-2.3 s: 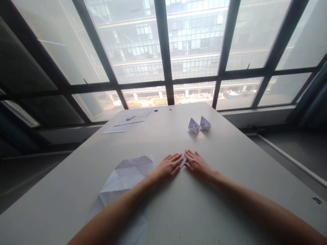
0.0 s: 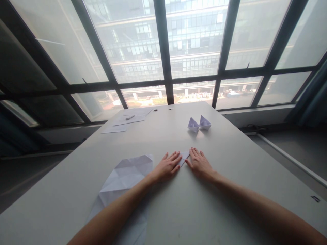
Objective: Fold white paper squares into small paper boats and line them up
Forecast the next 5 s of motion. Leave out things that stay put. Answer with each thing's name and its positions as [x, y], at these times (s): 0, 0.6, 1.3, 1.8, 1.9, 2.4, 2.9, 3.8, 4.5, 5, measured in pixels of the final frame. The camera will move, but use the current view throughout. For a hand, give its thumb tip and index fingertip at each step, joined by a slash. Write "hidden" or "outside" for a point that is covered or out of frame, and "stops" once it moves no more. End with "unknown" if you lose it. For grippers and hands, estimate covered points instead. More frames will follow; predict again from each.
right hand: [186, 160]/[190, 149] [184, 164]/[183, 153] [184, 163]/[184, 152] [190, 163]/[183, 153] [190, 162]/[185, 151] [188, 161]/[186, 151] [188, 160]/[184, 154] [188, 156]/[185, 149] [187, 161]/[182, 163] [183, 165]/[180, 163]

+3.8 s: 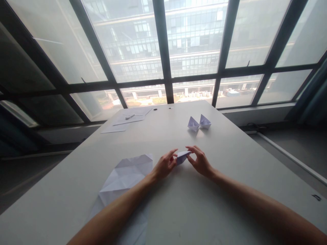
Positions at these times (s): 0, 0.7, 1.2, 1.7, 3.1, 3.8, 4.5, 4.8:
white folded paper boat: [182, 157] [180, 159] [181, 161] [183, 160] [183, 162] [184, 166] [183, 164] [182, 158]
left hand: [176, 159]/[179, 150] [176, 158]/[179, 158] [179, 164]/[182, 158] [180, 165]/[182, 158] [180, 167]/[183, 156] [182, 161]/[183, 158] [180, 157]/[180, 159] [174, 152]/[173, 154]
right hand: [188, 155]/[185, 148] [187, 160]/[182, 162] [184, 164]/[180, 162] [183, 165]/[181, 155] [183, 166]/[183, 155] [183, 160]/[186, 163] [185, 158]/[187, 161] [189, 151]/[189, 154]

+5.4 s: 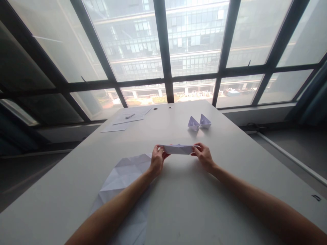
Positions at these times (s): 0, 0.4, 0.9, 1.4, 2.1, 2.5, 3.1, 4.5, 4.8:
white folded paper boat: [178, 149] [177, 152] [182, 163] [183, 160] [182, 158] [181, 156] [182, 162] [181, 159] [181, 159]
left hand: [164, 145]/[164, 147] [173, 151]/[166, 142] [179, 158]/[173, 143] [180, 158]/[182, 155] [182, 162]/[181, 150] [181, 160]/[181, 150] [178, 159]/[179, 157] [180, 159]/[177, 144] [179, 157]/[173, 143]
right hand: [192, 147]/[193, 147] [189, 152]/[190, 151] [182, 162]/[183, 164] [183, 158]/[183, 152] [182, 160]/[181, 158] [182, 159]/[182, 158] [183, 160]/[181, 162] [187, 157]/[188, 155] [190, 157]/[191, 156]

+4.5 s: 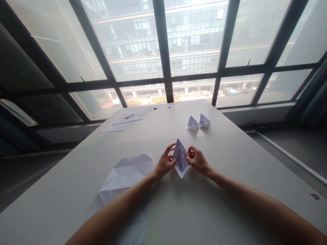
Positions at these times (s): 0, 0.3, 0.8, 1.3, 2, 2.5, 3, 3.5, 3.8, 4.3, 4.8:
white folded paper boat: [180, 159] [180, 159] [181, 158] [182, 158] [182, 156] [181, 157] [181, 147] [178, 126] stops
creased white paper sheet: [122, 195] [122, 195] [122, 195] [122, 195] [122, 195] [122, 195] [122, 195] [122, 195] [122, 195] [122, 195] [153, 181]
left hand: [179, 158]/[176, 144] [179, 157]/[173, 143] [177, 159]/[175, 145] [177, 160]/[176, 147] [170, 150]/[170, 146] [170, 153]/[169, 146] [169, 154]/[169, 146] [170, 155]/[170, 147] [171, 156]/[171, 148] [170, 155]/[170, 148] [189, 138]/[188, 132]
right hand: [187, 157]/[188, 155] [189, 157]/[191, 156] [190, 157]/[190, 155] [190, 159]/[189, 155] [189, 151]/[191, 155] [183, 154]/[188, 158] [183, 144]/[188, 147] [180, 124]/[182, 126] [180, 125]/[182, 126] [184, 117]/[186, 122] [181, 154]/[177, 155]

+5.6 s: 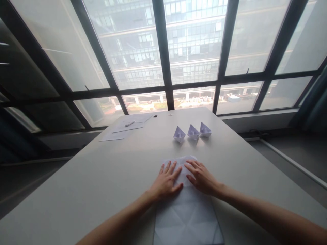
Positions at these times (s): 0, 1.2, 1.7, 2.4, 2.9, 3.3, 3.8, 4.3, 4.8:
creased white paper sheet: [184, 195] [191, 188] [191, 187] stops
left hand: [182, 184]/[182, 167] [180, 175]/[179, 160] unknown
right hand: [188, 176]/[183, 165] [193, 168]/[192, 155] [192, 171]/[192, 159] [191, 174]/[188, 161] [192, 169]/[192, 158] [195, 166]/[194, 154] [192, 177]/[187, 164] stops

